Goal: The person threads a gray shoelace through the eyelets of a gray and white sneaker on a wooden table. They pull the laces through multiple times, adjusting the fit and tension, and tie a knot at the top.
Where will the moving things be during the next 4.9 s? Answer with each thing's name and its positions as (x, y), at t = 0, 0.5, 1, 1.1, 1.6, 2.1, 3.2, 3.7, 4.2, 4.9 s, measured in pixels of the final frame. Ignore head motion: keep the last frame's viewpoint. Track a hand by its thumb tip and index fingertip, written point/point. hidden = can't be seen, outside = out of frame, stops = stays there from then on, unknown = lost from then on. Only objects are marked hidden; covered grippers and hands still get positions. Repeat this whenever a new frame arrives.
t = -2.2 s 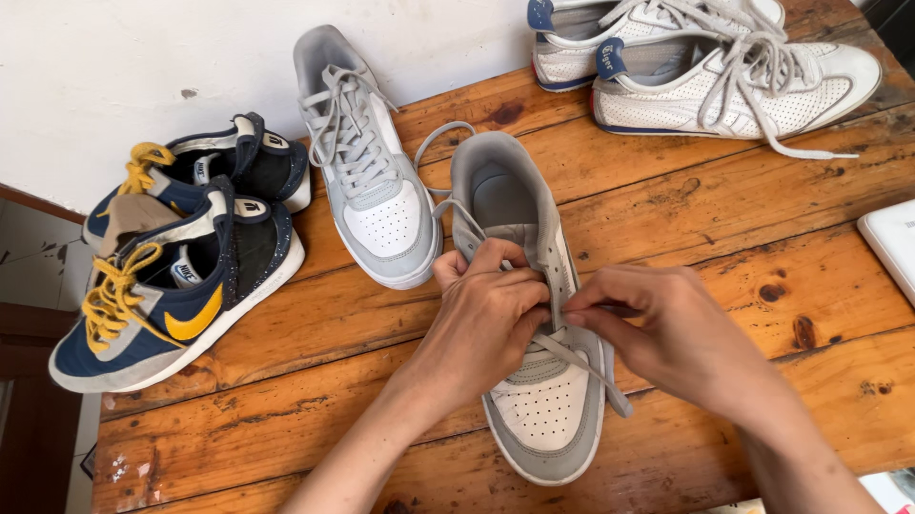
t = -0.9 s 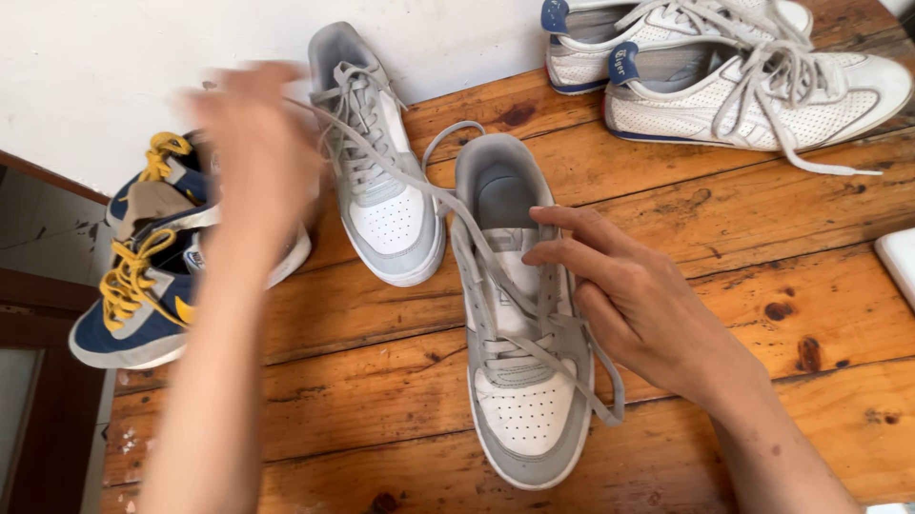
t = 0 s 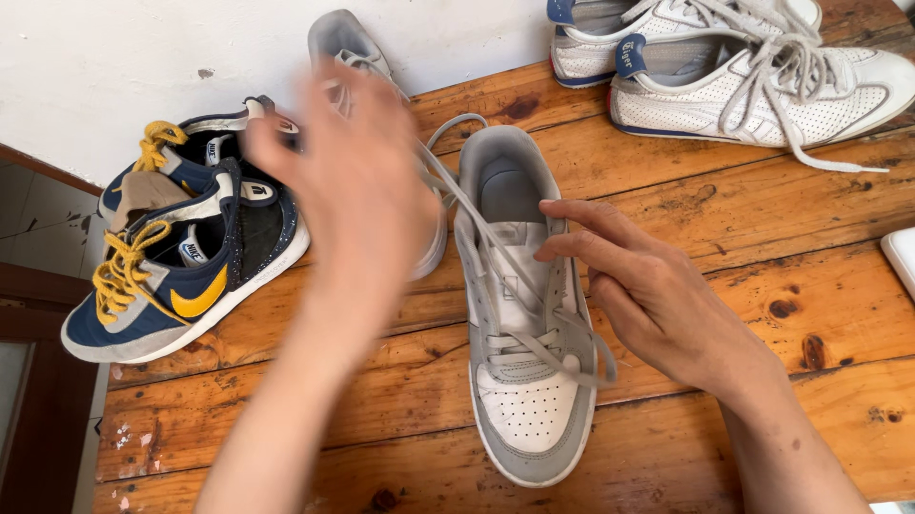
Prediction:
gray shoelace: (493, 250) (518, 305) (515, 296) (515, 294) (515, 311) (522, 311) (527, 288) (489, 293) (493, 288) (524, 303)
left hand: (365, 171)/(377, 126) (487, 301)/(505, 277) (484, 267)/(507, 257) (482, 269)/(500, 247) (519, 350)/(514, 328) (515, 334)/(518, 332) (503, 317)/(509, 284) (438, 266)/(444, 245) (457, 252)/(456, 233) (254, 186)/(248, 150)
right hand: (605, 277)/(548, 257) (588, 277)/(543, 256) (598, 281)/(550, 260) (597, 281)/(549, 259) (545, 346)/(546, 322) (555, 327)/(552, 310) (525, 260)/(508, 243) (537, 270)/(520, 258) (477, 206)/(480, 171) (749, 266)/(746, 261)

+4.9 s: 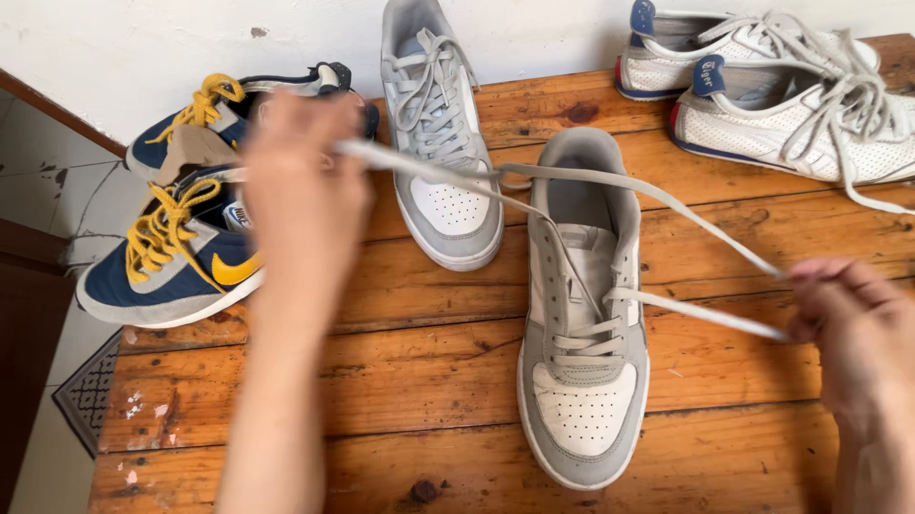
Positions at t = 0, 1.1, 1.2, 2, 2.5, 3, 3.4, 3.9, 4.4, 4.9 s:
gray shoelace: (600, 297) (582, 328) (582, 327) (573, 333) (572, 332) (571, 337) (572, 332) (592, 304) (595, 313) (581, 324)
left hand: (351, 146)/(354, 109) (129, 115)/(144, 99) (117, 72)/(117, 39) (535, 329)/(518, 343) (551, 327)/(528, 340) (552, 308)/(541, 243) (554, 318)/(541, 285) (554, 316)/(547, 285) (558, 321)/(559, 282) (556, 319)/(560, 282)
right hand: (803, 283)/(801, 278) (438, 507)/(437, 466) (439, 505)/(441, 472) (587, 323)/(577, 297) (588, 329)/(577, 303) (581, 326)/(575, 314) (602, 320)/(584, 309) (694, 266)/(679, 274) (711, 261)/(704, 260) (615, 329)/(608, 294)

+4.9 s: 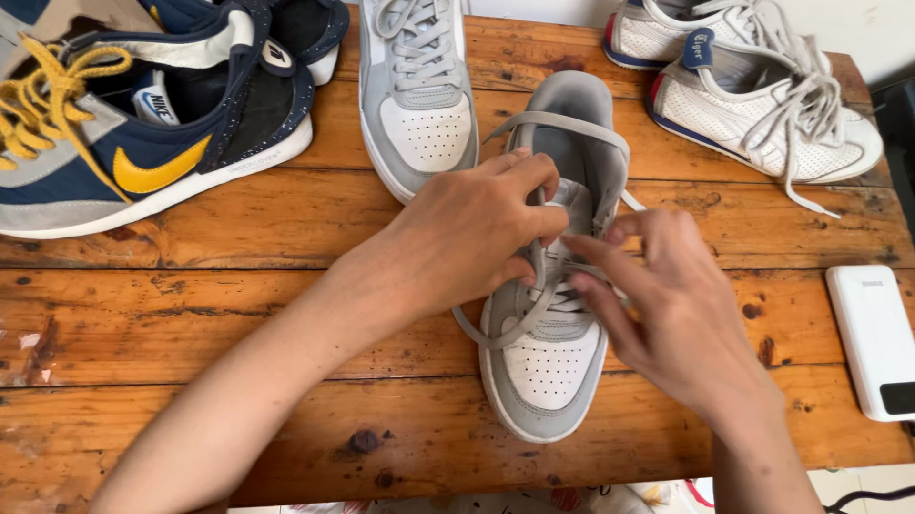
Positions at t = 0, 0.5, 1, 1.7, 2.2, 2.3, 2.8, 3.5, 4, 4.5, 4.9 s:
gray and white sneaker: (555, 264) (556, 260) (560, 259) (564, 253) (560, 256) (560, 255) (564, 254) (557, 252) (553, 251) (572, 244) (585, 259)
gray shoelace: (555, 283) (551, 281) (551, 274) (598, 230) (564, 266) (556, 273) (569, 264) (562, 261) (558, 263) (594, 239) (636, 237)
left hand: (529, 276)/(541, 236) (526, 233)/(540, 238) (524, 236)/(539, 236) (525, 244)/(540, 238) (539, 287)/(540, 254) (539, 290)/(534, 258) (548, 282)/(540, 275) (535, 261)/(529, 248) (520, 282)/(516, 279) (520, 258)/(517, 248) (596, 261)/(574, 219)
right hand: (588, 290)/(587, 254) (592, 274)/(576, 258) (613, 264)/(595, 230) (721, 141)/(723, 139) (588, 297)/(576, 260) (570, 296)/(568, 269) (583, 288)/(572, 263) (581, 256)/(577, 232) (568, 279)/(569, 259) (612, 218)/(618, 194) (810, 215)/(777, 203)

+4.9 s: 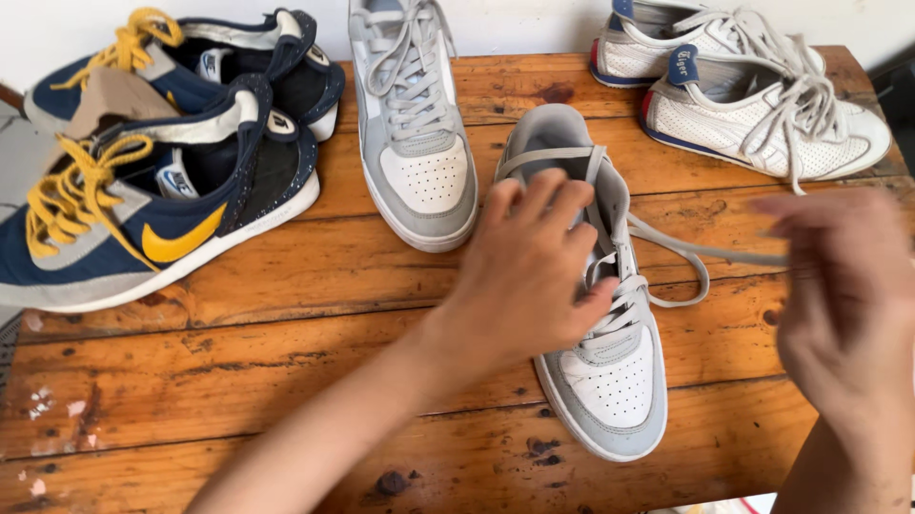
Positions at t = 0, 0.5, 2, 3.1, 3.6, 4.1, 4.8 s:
gray and white sneaker: (586, 286) (586, 286) (613, 288) (615, 279) stops
gray shoelace: (636, 264) (630, 304) (641, 291) (624, 295) (635, 279) (641, 281) (603, 266)
left hand: (598, 291)/(573, 251) (625, 390)/(626, 396) (611, 264)/(610, 268) (586, 168)/(575, 170) (602, 171)/(591, 180) (517, 68)/(529, 85) outside
right hand: (803, 233)/(768, 224) (864, 262)/(891, 231) (685, 237)/(660, 216) (645, 336)/(649, 334) (682, 471)/(670, 462) (712, 355)/(662, 315) (753, 313)/(655, 323)

